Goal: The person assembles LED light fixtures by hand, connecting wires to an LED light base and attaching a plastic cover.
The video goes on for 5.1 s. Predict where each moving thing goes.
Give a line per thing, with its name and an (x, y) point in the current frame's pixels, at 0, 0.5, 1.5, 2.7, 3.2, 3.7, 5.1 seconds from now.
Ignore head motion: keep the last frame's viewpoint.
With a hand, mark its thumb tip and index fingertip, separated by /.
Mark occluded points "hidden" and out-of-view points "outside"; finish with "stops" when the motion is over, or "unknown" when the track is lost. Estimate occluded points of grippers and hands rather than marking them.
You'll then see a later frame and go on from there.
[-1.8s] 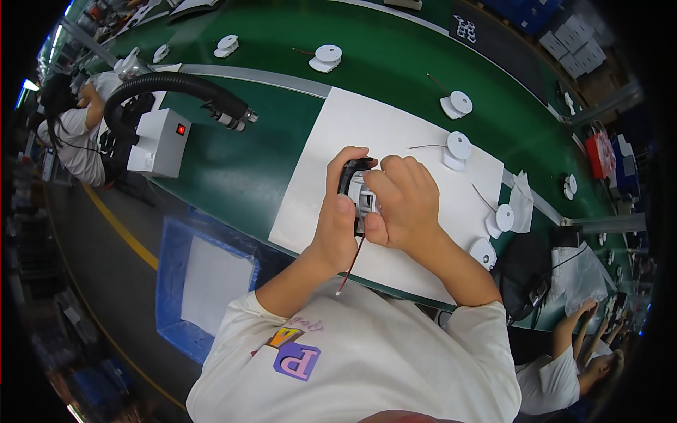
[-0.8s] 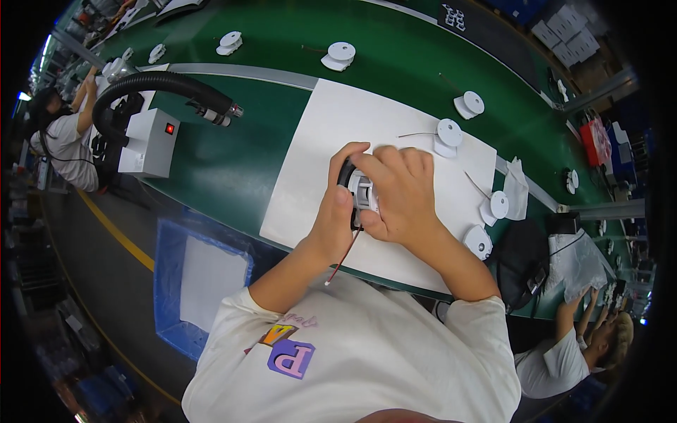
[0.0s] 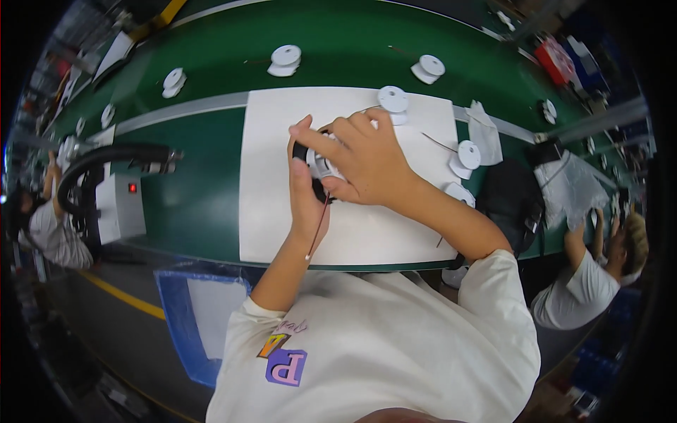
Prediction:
white wired plastic housing: (323, 162) (395, 56) (510, 92) stops
round black LED base: (307, 164) (382, 54) (413, 66) stops
white wired plastic housing: (427, 70) (427, 70) (453, 90) (375, 105) (384, 102) stops
white paper divider sheet: (215, 312) (215, 312) (215, 312) (215, 312) (215, 312) (215, 325) (128, 342)
left hand: (291, 156)/(309, 121) (337, 216)/(336, 196) (334, 228)/(334, 217) (222, 285)/(216, 286) (261, 270)/(246, 273) (254, 271)/(242, 274) (118, 408)/(119, 403)
right hand: (320, 175)/(302, 134) (381, 46)/(389, 29) (452, 93)/(448, 61) (365, 108)/(332, 86) (336, 202)/(314, 188) (305, 214)/(284, 208) (134, 235)/(127, 228)

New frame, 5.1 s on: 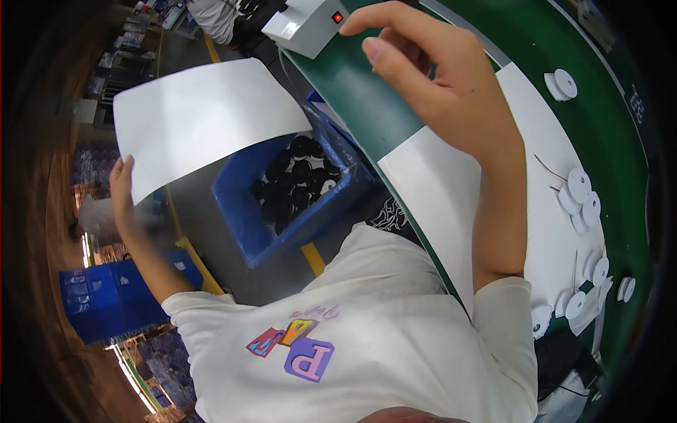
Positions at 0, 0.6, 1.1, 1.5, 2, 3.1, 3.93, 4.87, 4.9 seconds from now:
white paper divider sheet: (201, 118) (266, 116) (311, 112) stops
white wired plastic housing: (561, 85) (561, 85) (561, 85) (561, 85) (561, 85) (596, 163) (447, 60) (522, 119) (532, 127)
round black LED base: hidden hidden hidden hidden hidden (261, 166) (373, 84) (442, 57) (444, 59)
left hand: (129, 157)/(134, 154) (212, 129)/(214, 132) (311, 129)/(317, 144) (312, 159)/(307, 162) (348, 189)/(329, 169) (243, 172)/(262, 150) (336, 67)/(375, 54) (410, 33)/(443, 26) (414, 35)/(447, 28)
right hand: (377, 55)/(367, 41) (394, 42)/(382, 22) (381, 47)/(364, 33) (373, 51)/(358, 38) (380, 75)/(364, 60) (598, 142)/(614, 148) (467, 49)/(446, 46) (520, 82)/(499, 60) (529, 88)/(509, 64)

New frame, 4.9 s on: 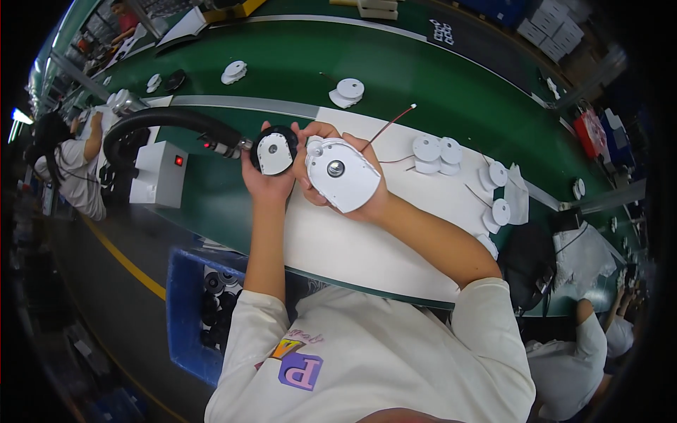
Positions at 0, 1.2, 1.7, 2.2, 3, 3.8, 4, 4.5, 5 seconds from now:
white wired plastic housing: (342, 173) (375, 197) (384, 189) (416, 118) (439, 136) stops
round black LED base: (274, 150) (371, 190) (375, 188) (408, 121) hidden hidden hidden (542, 154) (542, 154)
white wired plastic housing: (346, 92) (346, 92) (346, 92) (346, 92) (412, 113) (305, 177) (325, 178) (366, 177) (420, 188)
round black LED base: hidden hidden hidden hidden hidden hidden hidden (288, 264) (272, 171)
round black LED base: hidden hidden hidden hidden hidden hidden hidden (299, 264) (355, 232)
left hand: (244, 146)/(263, 124) (337, 207)/(357, 145) (355, 197)/(368, 150) (316, 204)/(315, 168) (243, 286)/(231, 284) (280, 302)/(275, 292) (267, 295)/(264, 288) (305, 291)/(297, 242) (245, 165)/(271, 146)
right hand: (333, 139)/(310, 136) (364, 214)/(372, 178) (387, 199)/(363, 140) (420, 114)/(417, 84) (418, 88)/(431, 73) (417, 156)/(415, 122) (430, 141)/(418, 121) (392, 131)/(356, 142) (435, 148)/(406, 144)

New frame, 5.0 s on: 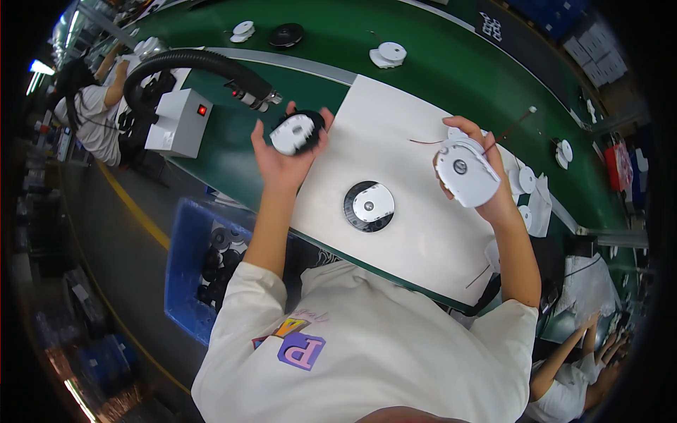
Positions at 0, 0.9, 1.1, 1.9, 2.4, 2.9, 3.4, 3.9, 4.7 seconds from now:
white wired plastic housing: (467, 172) (303, 116) (311, 112) (466, 167) (418, 182) (411, 186) (438, 176) (469, 101) (557, 138)
round black LED base: (296, 133) (245, 205) (251, 172) (370, 143) (446, 174) (437, 183) (491, 181) (529, 108) (554, 128)
round black LED base: (286, 35) (286, 35) (286, 35) (286, 35) (286, 35) (286, 35) (286, 35) (286, 35) (406, 73)
round black LED base: (286, 39) (286, 39) (286, 39) (286, 39) (286, 39) (286, 39) (286, 39) (286, 39) (409, 77)
left hand: (269, 124)/(299, 108) (226, 208)/(235, 177) (231, 173)/(239, 152) (300, 127)/(333, 104) (355, 172)/(395, 122) (376, 186)/(406, 131) (417, 188)/(424, 126) (464, 98)/(455, 71) (404, 97)/(403, 64)
right hand: (473, 137)/(443, 127) (312, 98)/(295, 99) (323, 95)/(303, 97) (489, 135)/(447, 110) (407, 196)/(414, 161) (401, 202)/(408, 170) (438, 190)/(429, 127) (471, 110)/(470, 72) (504, 100)/(516, 92)

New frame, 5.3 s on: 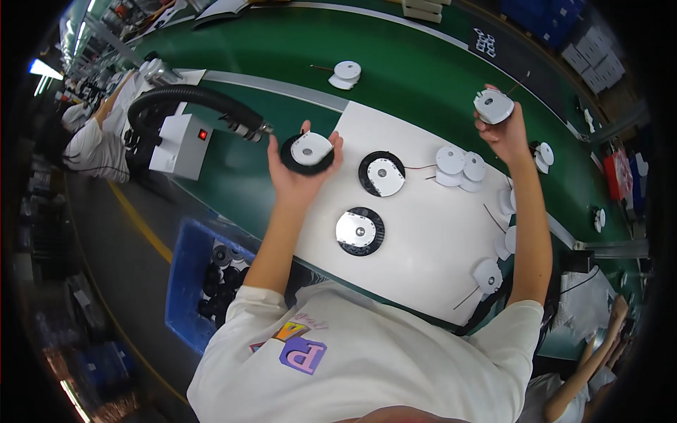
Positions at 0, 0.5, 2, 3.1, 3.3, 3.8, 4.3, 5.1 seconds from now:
white wired plastic housing: (493, 106) (297, 132) (357, 180) (389, 231) (407, 227) (457, 143) (530, 156) (530, 156)
round black LED base: (307, 152) (265, 184) (315, 161) (375, 231) (394, 222) (446, 142) (474, 147) (517, 156)
round black LED base: (382, 173) (382, 173) (382, 173) (382, 173) (382, 173) (382, 173) (364, 163) (277, 179)
white wired plastic housing: (345, 74) (345, 74) (345, 74) (345, 74) (345, 74) (345, 74) (345, 74) (295, 134)
left hand: (285, 138)/(310, 123) (238, 179)/(255, 161) (288, 144)/(321, 124) (365, 196)/(399, 163) (372, 194)/(406, 165) (386, 146)/(379, 121) (353, 158)/(355, 147) (250, 166)/(280, 154)
right hand: (499, 100)/(484, 88) (312, 110)/(299, 113) (392, 152)/(373, 148) (380, 228)/(367, 180) (399, 222)/(377, 176) (454, 130)/(456, 97) (476, 104)/(490, 90) (317, 106)/(294, 120)

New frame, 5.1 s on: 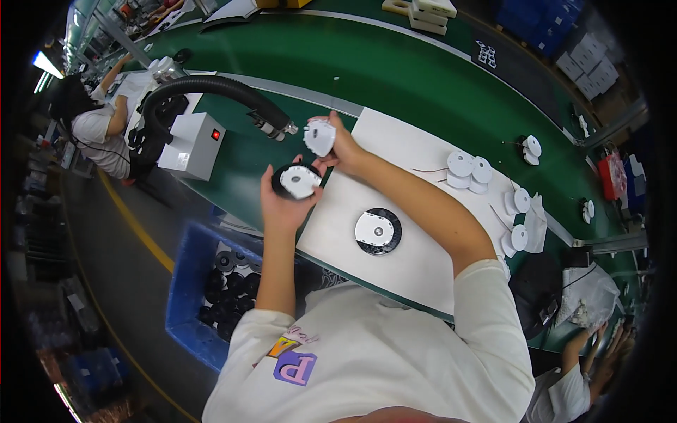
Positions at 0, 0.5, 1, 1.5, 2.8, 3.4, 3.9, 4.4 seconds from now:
round black LED base: (378, 232) (378, 232) (378, 232) (378, 232) (378, 232) (378, 232) (374, 231) (321, 199)
round black LED base: (296, 181) (260, 218) (275, 153) (355, 168) (395, 178) (427, 138) (471, 137) (500, 137)
white wired plastic housing: (319, 136) (304, 146) (342, 156) (438, 181) (411, 184) (435, 136) (500, 127) (506, 137)
left hand: (269, 167)/(299, 156) (231, 214)/(254, 191) (251, 147)/(272, 129) (312, 149)/(347, 128) (380, 184)/(395, 150) (385, 189)/(375, 156) (366, 222)/(369, 199) (302, 216)/(307, 170)
right hand: (335, 111)/(312, 123) (322, 123)/(300, 135) (351, 126)/(325, 127) (436, 145)/(404, 147) (412, 191)/(395, 142) (434, 125)/(431, 101) (462, 124)/(461, 101) (439, 162)/(437, 130)

